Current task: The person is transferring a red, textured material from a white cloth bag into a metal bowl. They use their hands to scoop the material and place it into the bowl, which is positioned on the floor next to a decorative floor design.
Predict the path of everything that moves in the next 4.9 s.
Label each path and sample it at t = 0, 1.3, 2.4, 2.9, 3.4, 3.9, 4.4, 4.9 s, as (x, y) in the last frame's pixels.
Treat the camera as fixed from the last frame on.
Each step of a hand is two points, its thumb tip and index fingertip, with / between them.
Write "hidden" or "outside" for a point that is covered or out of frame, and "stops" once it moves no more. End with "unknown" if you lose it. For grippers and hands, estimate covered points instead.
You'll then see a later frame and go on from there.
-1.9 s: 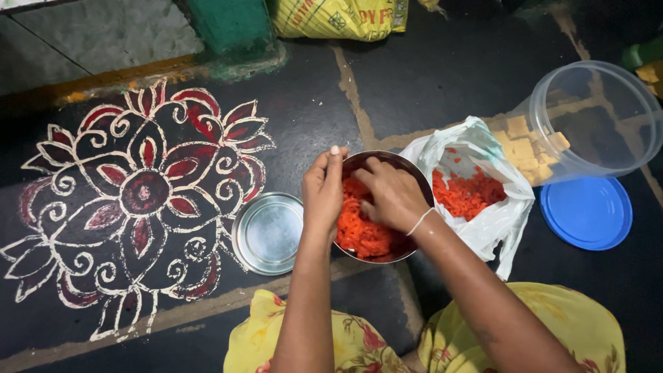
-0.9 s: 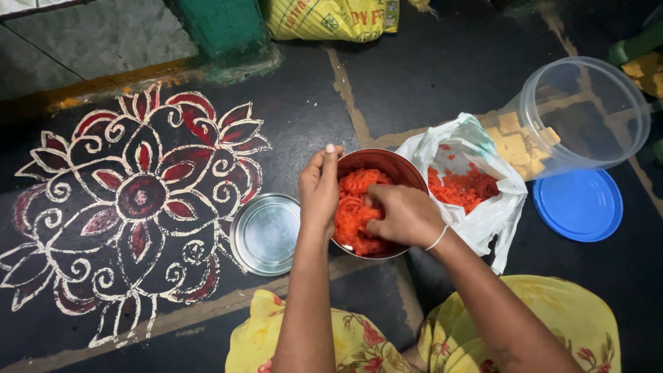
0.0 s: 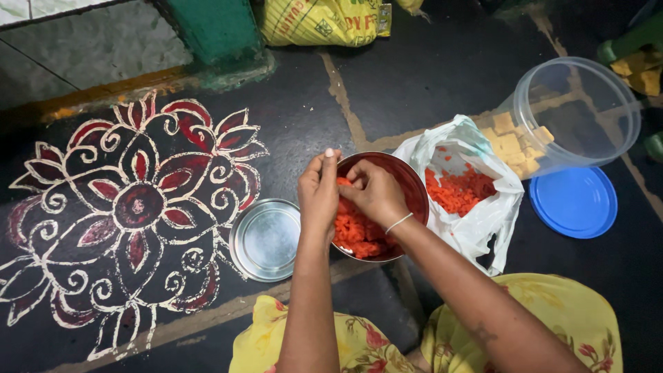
orange-red jalebi piece: hidden hidden hidden hidden hidden (368, 183) (361, 171) (349, 177)
right hand: (339, 188)/(352, 182) (354, 231)/(347, 221) (379, 230)/(366, 213) (386, 219)/(385, 211) (388, 230)/(373, 207) (380, 204)/(381, 198) (378, 183)/(371, 166) (372, 191)/(357, 162)

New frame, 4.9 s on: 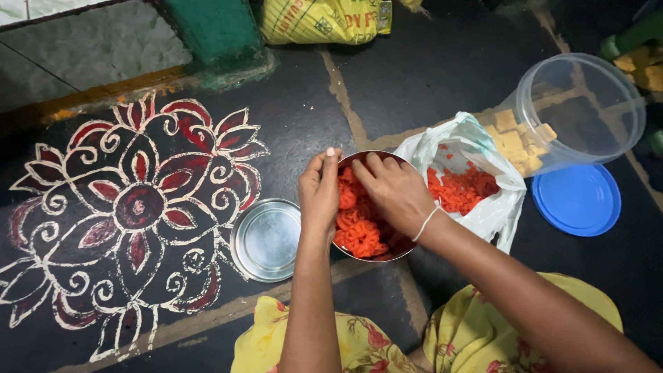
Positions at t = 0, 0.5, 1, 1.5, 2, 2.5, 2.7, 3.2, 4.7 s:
white plastic bag: (466, 184) (466, 184) (456, 184) (454, 190) (457, 192) (456, 194) (456, 194) (457, 194) (458, 203)
right hand: (374, 189)/(359, 160) (459, 176)/(459, 170) (464, 189)/(463, 166) (474, 194)/(466, 176) (483, 226)/(480, 212) (472, 211)/(462, 200) (466, 215)/(461, 206) (467, 213)/(469, 195) (493, 210)/(492, 213)

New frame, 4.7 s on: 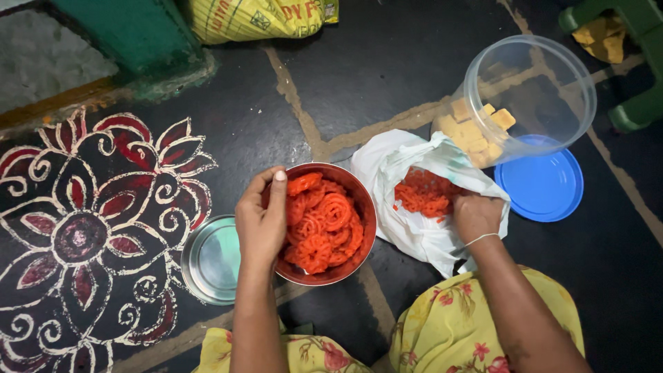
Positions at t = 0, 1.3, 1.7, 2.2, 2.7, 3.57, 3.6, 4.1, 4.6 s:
small clump of orange-red jalebi: hidden hidden hidden hidden (429, 210) (433, 221) (426, 222) (321, 222) (327, 220)
right hand: (465, 204)/(464, 207) (451, 225)/(461, 199) (464, 217)/(463, 204) (448, 220)/(455, 197) (414, 222)/(446, 181) (423, 244)/(427, 202) (419, 246)/(420, 201) (339, 244)/(325, 218) (335, 247)/(337, 219)

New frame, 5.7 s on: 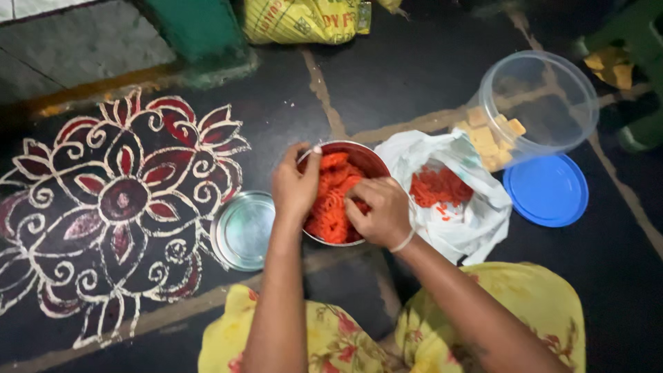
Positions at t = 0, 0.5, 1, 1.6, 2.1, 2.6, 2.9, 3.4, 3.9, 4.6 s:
round steel bowl: (342, 193) (342, 184) (320, 186) (344, 180) (331, 188) (335, 190) (333, 184) (329, 191) (334, 195) (334, 198)
white plastic bag: (445, 195) (445, 195) (445, 195) (445, 195) (445, 195) (445, 195) (445, 195) (438, 189) (432, 195) (437, 196)
left hand: (317, 149)/(309, 146) (322, 143)/(306, 144) (309, 144)/(287, 146) (324, 156)/(301, 133) (344, 158)/(321, 132) (337, 159)/(318, 133) (322, 150)/(311, 133) (323, 152)/(302, 146) (325, 158)/(304, 152) (326, 161)/(305, 152)
right hand: (347, 201)/(354, 201) (356, 196)/(363, 194) (360, 233)/(355, 201) (373, 197)/(394, 148) (398, 201)/(401, 179) (369, 207)/(399, 160) (398, 186)/(403, 170) (383, 197)/(380, 189) (446, 208)/(441, 181) (459, 195)/(451, 174)

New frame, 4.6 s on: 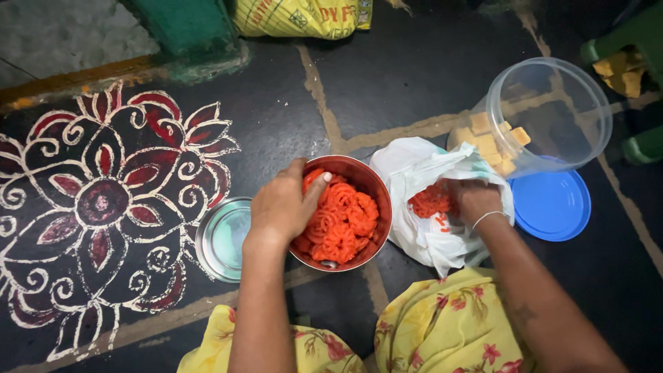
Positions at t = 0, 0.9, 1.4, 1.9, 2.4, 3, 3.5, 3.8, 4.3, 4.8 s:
handful of orange-red jalebi spirals: (445, 197) (414, 192) (335, 193) (346, 194) stops
left hand: (326, 175)/(304, 163) (325, 174)/(302, 154) (322, 173)/(300, 155) (323, 174)/(301, 151) (323, 165)/(306, 153) (323, 166)/(305, 153) (323, 162)/(307, 152) (323, 162)/(309, 152) (321, 164)/(307, 152) (278, 144)/(282, 137)
right hand: (459, 204)/(452, 183) (403, 227)/(411, 166) (348, 194)/(346, 177) (422, 199)/(412, 187) (405, 205)/(408, 202) (403, 198)/(406, 189) (377, 186)/(384, 181) (372, 180)/(377, 173) (388, 173)/(391, 164) (445, 205)/(438, 205)

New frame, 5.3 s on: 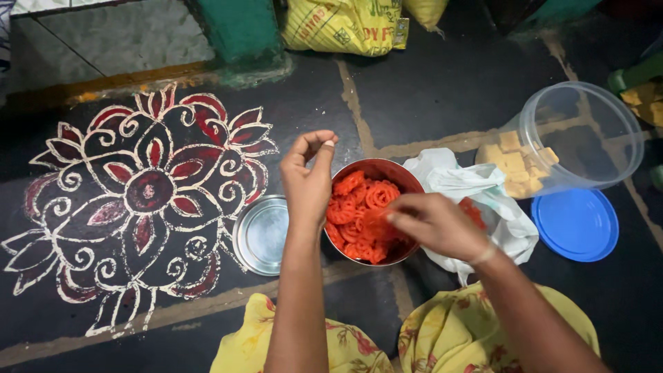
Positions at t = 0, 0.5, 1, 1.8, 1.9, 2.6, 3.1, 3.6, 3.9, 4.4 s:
round steel bowl: (373, 212) (373, 212) (373, 212) (373, 212) (376, 212) (378, 207) (395, 203) stops
white plastic bag: (473, 209) (473, 209) (473, 209) (473, 209) (473, 209) (473, 209) (471, 210) (480, 192) (455, 193) (457, 208)
glossy orange-red jalebi: (381, 224) (359, 231) (360, 225) stops
left hand: (330, 142)/(332, 138) (330, 138)/(332, 137) (331, 137)/(333, 138) (352, 157)/(344, 146) (350, 164)/(340, 152) (358, 167)/(352, 155) (426, 191)/(427, 183) (428, 188)/(439, 166) (432, 231)/(438, 204) (372, 175)/(358, 155)
right hand: (394, 219)/(391, 213) (358, 229)/(357, 227) (376, 209)/(377, 197) (437, 226)/(442, 216) (435, 240)/(437, 237) (446, 245)/(440, 236) (465, 218)/(465, 200) (472, 179)/(505, 138) (446, 249)/(429, 237) (432, 222)/(437, 220)

